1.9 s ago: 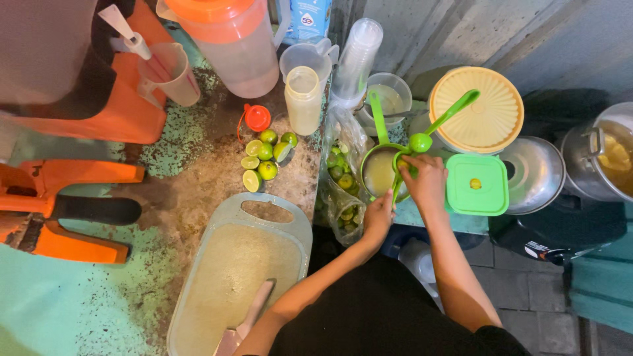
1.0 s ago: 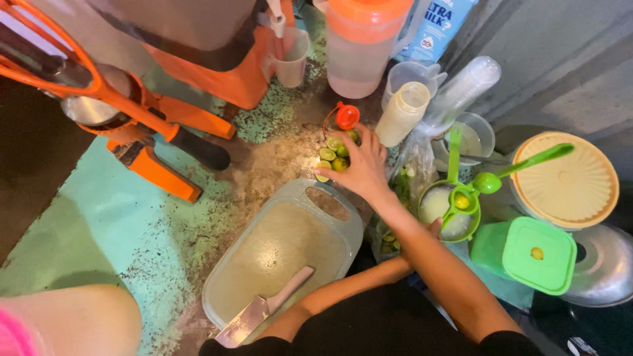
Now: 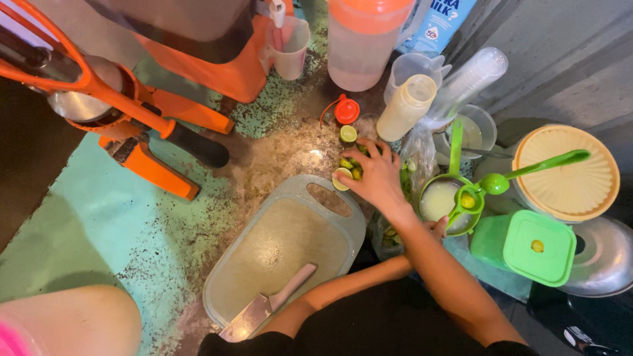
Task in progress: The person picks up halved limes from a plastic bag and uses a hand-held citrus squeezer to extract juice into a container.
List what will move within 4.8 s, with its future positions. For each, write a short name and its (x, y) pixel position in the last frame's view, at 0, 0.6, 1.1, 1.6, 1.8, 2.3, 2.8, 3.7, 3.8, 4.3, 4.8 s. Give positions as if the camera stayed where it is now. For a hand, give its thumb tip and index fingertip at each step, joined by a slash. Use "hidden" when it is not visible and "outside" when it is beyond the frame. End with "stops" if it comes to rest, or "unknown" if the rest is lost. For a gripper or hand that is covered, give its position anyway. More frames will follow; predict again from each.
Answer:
green hand-held citrus squeezer: (481, 192) (480, 191) (484, 196) (488, 196) (486, 194) (491, 190) (489, 196) (483, 202) (481, 201) (470, 207) (464, 202)
yellow-green lime half: (357, 173) (364, 179) (369, 184) stops
large pale-faced lime half: (341, 179) (352, 187) stops
dull-faced lime half: (348, 133) (348, 133) (353, 133) (357, 132) (359, 132) (362, 147) stops
small lime half: (346, 163) hidden hidden hidden hidden (357, 170) stops
left hand: (447, 220)/(442, 237) (449, 218)/(443, 235) (451, 221)/(442, 238) (455, 225)/(448, 234) (456, 224)/(449, 234) (452, 226)/(445, 235) (452, 223)/(452, 240) (451, 224)/(446, 241) (448, 222)/(444, 243) (443, 225)/(441, 240) (479, 257)/(473, 249)
right hand: (337, 177)/(346, 157) (340, 159)/(346, 139) (341, 154)/(344, 133) (345, 151)/(353, 125) (343, 151)/(352, 126) (388, 154)/(384, 149) (598, 183)/(563, 173) (497, 220)/(457, 218) (497, 220)/(453, 215) (466, 222)/(447, 215) (458, 224)/(445, 218)

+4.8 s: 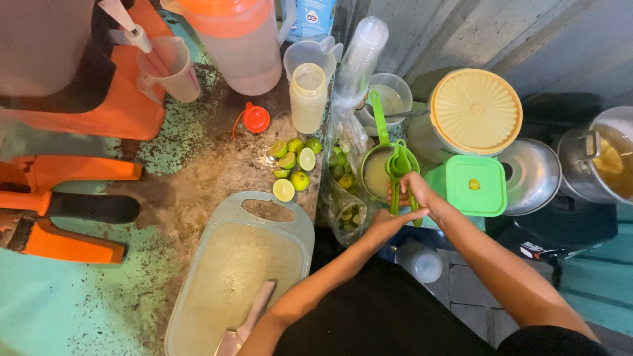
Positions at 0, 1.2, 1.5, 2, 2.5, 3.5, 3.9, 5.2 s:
green hand-held citrus squeezer: (400, 166) (406, 170) (407, 169) (409, 171) (410, 169) (415, 161) (418, 160) (416, 166)
green lime half: (307, 159) (307, 159) (307, 159) (307, 159) (307, 159) (307, 159) (307, 159) (359, 151)
left hand: (423, 212)/(418, 206) (412, 218)/(406, 218) (418, 217)/(410, 217) (394, 190)/(408, 198) (400, 193)/(404, 205) (399, 194)/(403, 203) (400, 197)/(406, 207) (409, 204)/(406, 214)
right hand: (403, 187)/(391, 185) (399, 191)/(396, 190) (404, 189)/(399, 188) (412, 175)/(412, 188) (425, 166)/(410, 186) (409, 177)/(411, 172) (384, 154)/(377, 154) (369, 155)/(371, 151)

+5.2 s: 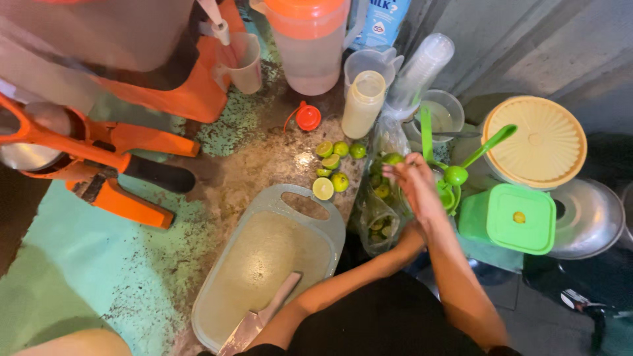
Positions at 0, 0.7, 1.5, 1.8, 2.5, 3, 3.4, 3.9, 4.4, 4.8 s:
green lime half: (393, 160) (451, 192) (438, 188) (437, 188) (440, 188) (438, 190) (439, 189) (440, 186) (436, 183) hidden
left hand: (436, 223)/(432, 232) (425, 210)/(429, 224) (424, 204)/(428, 217) (424, 204)/(428, 217) (428, 206)/(426, 215) (427, 205)/(427, 217) (427, 205)/(428, 219) (428, 203)/(432, 219) (425, 200)/(426, 214) (431, 201)/(425, 210)
right hand: (403, 166)/(405, 162) (466, 192)/(462, 184) (434, 194)/(440, 176) (435, 192)/(440, 176) (438, 189)/(439, 179) (435, 190)/(438, 177) (434, 189)/(438, 178) (532, 138)/(521, 126) (482, 151)/(479, 154) (466, 193)/(435, 201)

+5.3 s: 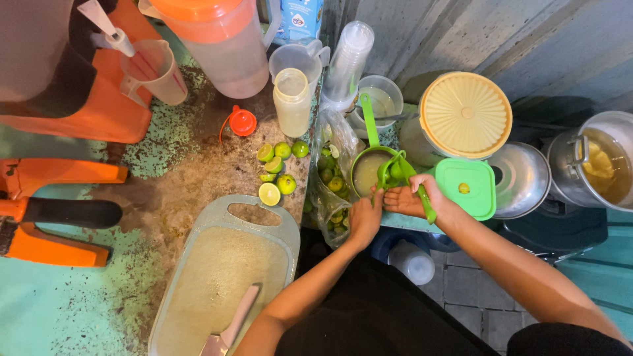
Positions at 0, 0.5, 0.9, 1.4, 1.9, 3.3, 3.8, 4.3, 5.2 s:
green lime half: hidden hidden hidden hidden hidden hidden (388, 175) (373, 168) (346, 157)
left hand: (381, 190)/(376, 204) (380, 190)/(377, 202) (382, 192)/(381, 202) (405, 217)/(406, 212) (405, 227)/(386, 226) (388, 203)/(397, 214) (381, 200)/(386, 212) (382, 206)/(379, 217) (382, 205)/(381, 220)
right hand: (415, 184)/(378, 183) (399, 186)/(376, 183) (391, 189)/(376, 184) (389, 187)/(380, 184) (378, 189)/(380, 191) (397, 192)/(405, 202) (409, 165)/(400, 159) (386, 191)/(389, 180) (357, 154)/(352, 156)

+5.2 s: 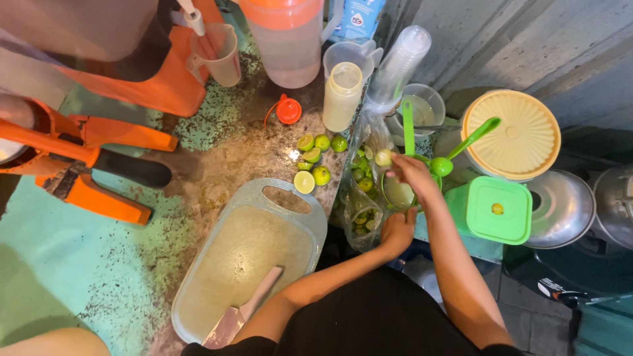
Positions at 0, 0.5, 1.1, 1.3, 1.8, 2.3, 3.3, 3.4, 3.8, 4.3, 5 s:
yellow-green lime half: (320, 175) (320, 175) (425, 169) (429, 181) (426, 180) (425, 179) (429, 179) hidden hidden hidden hidden
left hand: (413, 210)/(410, 226) (412, 206)/(408, 217) (416, 203)/(414, 220) (422, 204)/(418, 216) (420, 203)/(415, 214) (419, 201)/(418, 218) (421, 199)/(418, 209) (422, 198)/(415, 205) (418, 195)/(412, 201) (451, 213)/(450, 206) (441, 223)/(432, 222)
right hand: (396, 156)/(389, 158) (321, 190)/(322, 165) (426, 176)/(433, 163) (432, 188)/(442, 173) (429, 185)/(434, 173) (464, 162)/(468, 161) (451, 188)/(427, 191) (456, 193)/(424, 197) (445, 195)/(412, 194) (438, 195)/(420, 194) (429, 206)/(420, 203)

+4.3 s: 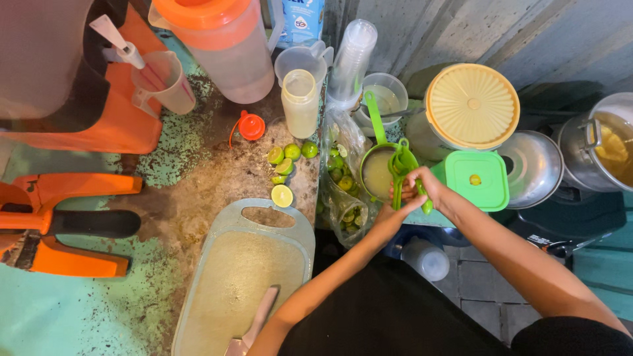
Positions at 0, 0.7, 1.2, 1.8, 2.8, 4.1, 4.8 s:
green hand-held citrus squeezer: (403, 164) (403, 170) (402, 172) (406, 168) (413, 156) (407, 163) (405, 152)
large pale-faced lime half: (282, 196) (282, 196) (282, 196) (282, 196) (282, 196) (282, 196) (388, 164)
left hand: (422, 199)/(421, 192) (415, 210)/(408, 211) (412, 213)/(410, 214) (396, 197)/(400, 206) (396, 195)/(397, 205) (394, 198)/(400, 211) (390, 194)/(397, 206)
right hand: (411, 182)/(394, 184) (405, 194)/(396, 192) (401, 197)/(396, 196) (408, 187)/(408, 198) (403, 178)/(403, 169) (279, 216)/(281, 185) (402, 165)/(391, 157)

